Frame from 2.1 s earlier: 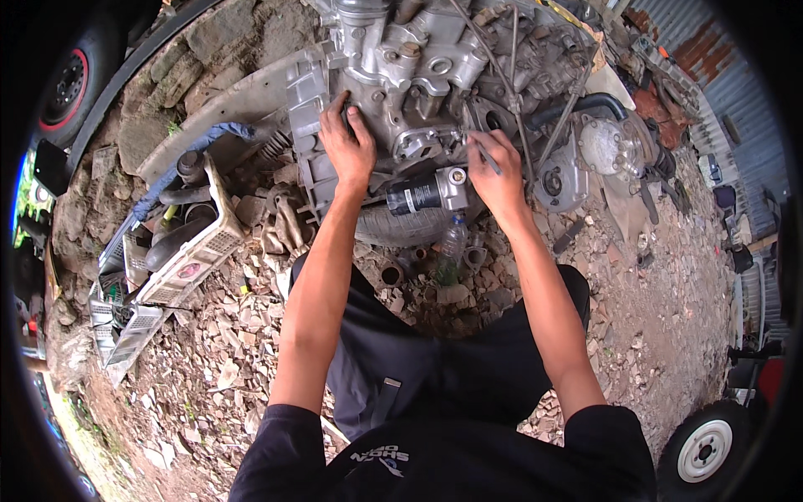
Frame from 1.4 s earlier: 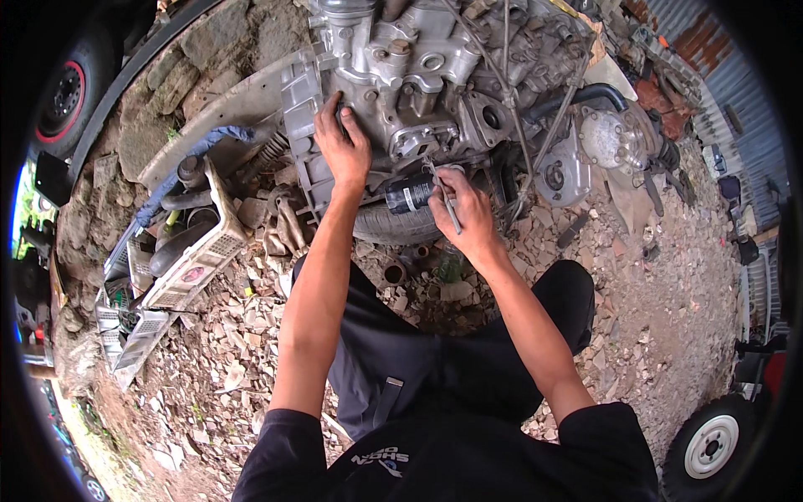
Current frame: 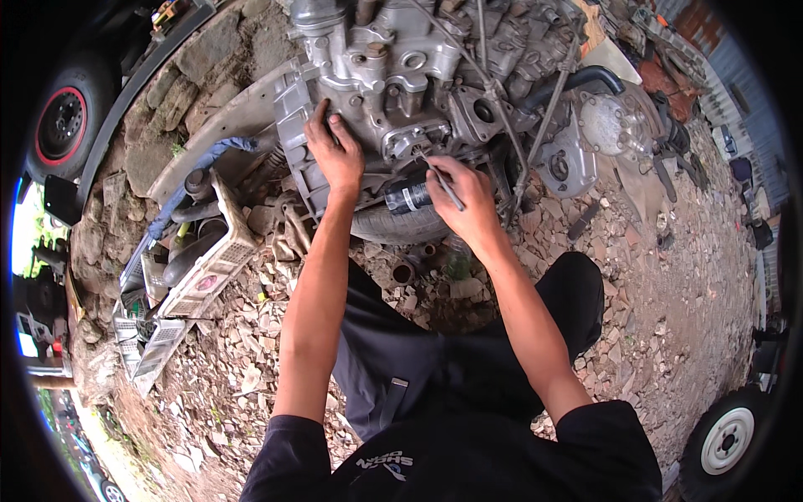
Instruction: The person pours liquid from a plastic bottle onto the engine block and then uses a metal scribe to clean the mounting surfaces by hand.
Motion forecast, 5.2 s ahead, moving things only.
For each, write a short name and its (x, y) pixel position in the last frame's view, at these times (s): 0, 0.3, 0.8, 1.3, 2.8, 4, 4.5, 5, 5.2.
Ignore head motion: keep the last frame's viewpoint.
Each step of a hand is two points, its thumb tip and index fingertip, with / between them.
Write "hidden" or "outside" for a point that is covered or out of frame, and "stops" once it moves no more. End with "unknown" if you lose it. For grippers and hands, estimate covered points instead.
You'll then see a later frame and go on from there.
thin metal scribe: (443, 183) (465, 204) (438, 193) (442, 186) (467, 182) (460, 179) stops
left hand: (337, 116)/(325, 101) (339, 115)/(326, 100) (338, 116)/(326, 100) (337, 115)/(326, 100) (333, 116)/(323, 102) (388, 141)/(397, 138) (381, 137)/(402, 144) (382, 137)/(406, 144) (364, 137)/(388, 144)
right hand: (434, 174)/(434, 161) (447, 191)/(449, 183) (429, 172)/(428, 161) (429, 179)/(426, 167) (457, 164)/(459, 152) (452, 170)/(451, 150) stops

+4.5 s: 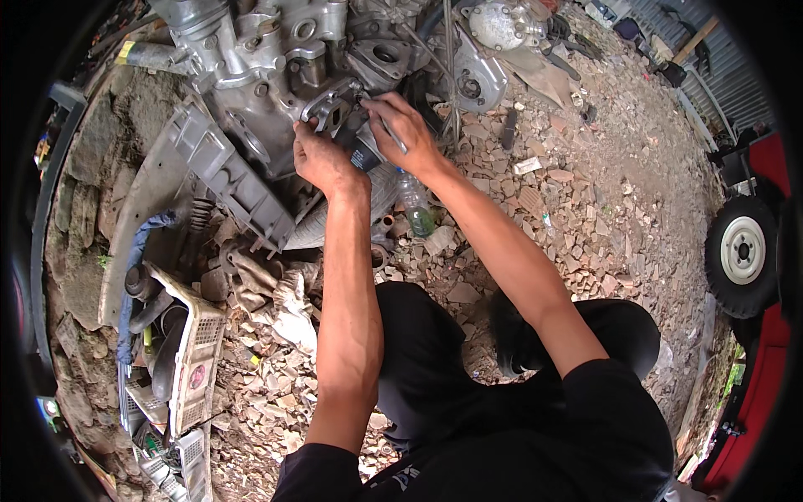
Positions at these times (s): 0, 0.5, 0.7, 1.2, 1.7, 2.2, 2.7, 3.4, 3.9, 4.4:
clear plastic bottle with blue cap: (414, 205) (414, 205) (414, 205) (414, 205) (414, 205) (409, 199) (411, 203) (312, 120) (348, 63) (325, 59)
thin metal scribe: (386, 128) (388, 131) (387, 132) (384, 138) (364, 145) (394, 138) (413, 135) (421, 120) stops
left hand: (296, 122)/(318, 119) (297, 119)/(323, 115) (279, 126)/(306, 121) (257, 140)/(280, 143) (306, 159)/(312, 179) (425, 197)/(376, 197) (426, 218)/(385, 195) (316, 129)/(267, 95) (308, 93)/(293, 64) (296, 88)/(293, 62)
right hand: (374, 119)/(364, 102) (376, 125)/(366, 111) (371, 120)/(364, 107) (370, 127)/(362, 122) (360, 150)/(363, 157) (380, 136)/(379, 136) (388, 138)/(381, 139) (395, 114)/(386, 130) (399, 120)/(389, 135) (400, 122)/(390, 137)

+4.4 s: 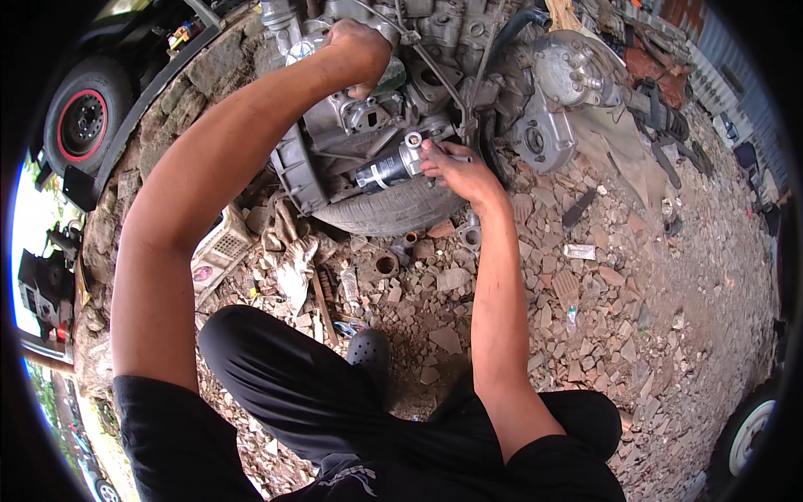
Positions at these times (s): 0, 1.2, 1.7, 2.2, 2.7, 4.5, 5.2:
clear plastic bottle with blue cap: (358, 69) (322, 166) (331, 168) (360, 173) (366, 184) (358, 188) (349, 190)
thin metal scribe: (452, 156) (415, 153) (415, 104) (435, 74) (421, 105) (426, 144) (425, 144)
left hand: (346, 87)/(355, 66) (347, 191)/(328, 157) (353, 198)/(339, 157) (377, 203)/(368, 157) (380, 212)/(371, 163) (373, 222)/(367, 172) (363, 220)/(356, 176)
right hand: (420, 142)/(422, 158) (405, 137)/(408, 131) (407, 89)/(410, 83) (418, 77)/(421, 77) (413, 99)/(416, 96) (411, 124)/(413, 114) (406, 132)/(415, 124)

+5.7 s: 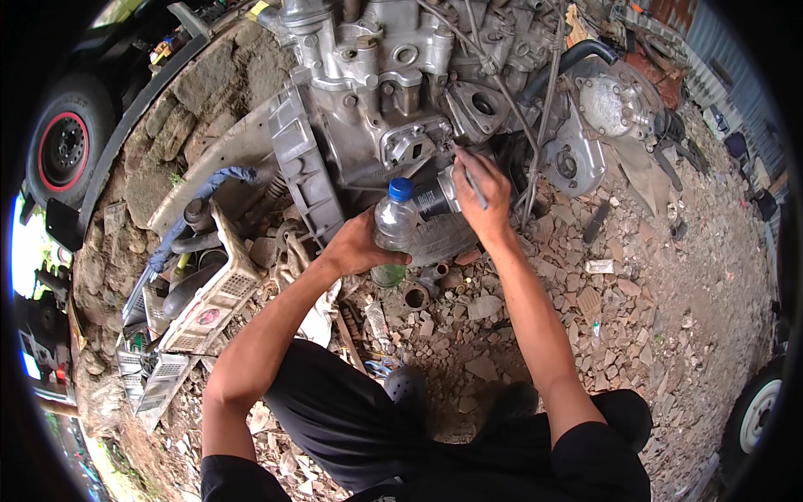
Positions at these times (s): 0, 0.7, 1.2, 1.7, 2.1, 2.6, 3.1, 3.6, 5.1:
clear plastic bottle with blue cap: (394, 231) (399, 234) (403, 239) (403, 238) (398, 235) (399, 236) (395, 238) (417, 249) (419, 238)
thin metal scribe: (470, 181) (475, 172) (477, 163) (478, 169) (484, 181) (488, 183) (483, 164) (512, 181) (501, 165)
left hand: (408, 264)/(390, 209) (412, 266)/(396, 211) (416, 274)/(400, 214) (415, 271)/(402, 216) (411, 271)/(396, 212) (412, 272)/(398, 214) (406, 272)/(391, 218) (423, 286)/(412, 228) (420, 269)/(413, 229)
right hand: (457, 167)/(457, 150) (459, 160)/(455, 147) (460, 156)/(454, 145) (461, 159)/(456, 148) (473, 166)/(470, 156) (474, 167)/(473, 158) (472, 155)/(473, 150) (481, 169)/(482, 165) (484, 164)/(485, 156)

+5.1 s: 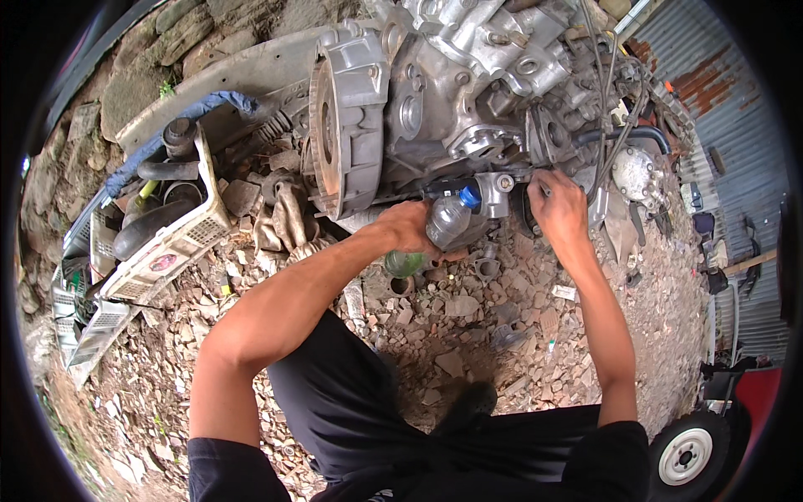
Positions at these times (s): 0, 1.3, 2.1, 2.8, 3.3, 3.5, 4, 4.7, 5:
thin metal scribe: (543, 188) (524, 194) (506, 180) (499, 183) (516, 189) (507, 185) (507, 175) (513, 174) (508, 171)
right hand: (530, 182)/(531, 174) (513, 183)/(514, 178) (501, 177)/(501, 169) (495, 178)/(497, 171) (505, 183)/(506, 174) (496, 178)/(496, 169) (502, 173)/(501, 163) (503, 164)/(506, 161) (499, 169)/(500, 163)

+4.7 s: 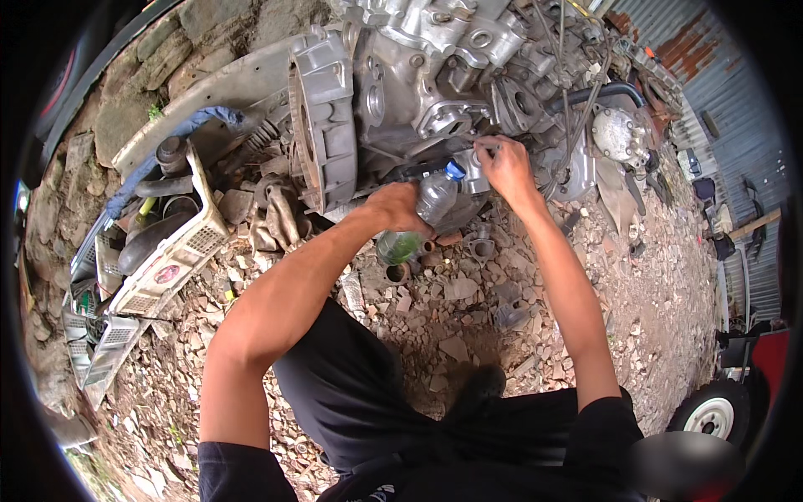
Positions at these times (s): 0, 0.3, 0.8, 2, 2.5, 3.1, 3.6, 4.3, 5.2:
clear plastic bottle with blue cap: (428, 208) (425, 209) (426, 209) (416, 209) (414, 208) (418, 204) (409, 203) (404, 205) (402, 205)
thin metal scribe: (488, 151) (483, 148) (470, 147) (472, 143) (493, 135) (485, 145) (487, 152) (502, 142) (463, 145)
left hand: (429, 238)/(411, 206) (425, 241)/(408, 206) (424, 239)/(405, 208) (417, 236)/(401, 200) (421, 234)/(402, 203) (420, 232)/(402, 198) (415, 234)/(396, 194) (411, 237)/(395, 196) (410, 233)/(384, 199)
right hand: (476, 142)/(480, 139) (473, 148)/(475, 142) (472, 153)/(473, 146) (473, 155)/(472, 152) (490, 132)/(496, 133) (476, 147)/(477, 142) (480, 150)/(478, 141) (495, 142)/(495, 137) (464, 162)/(456, 147)

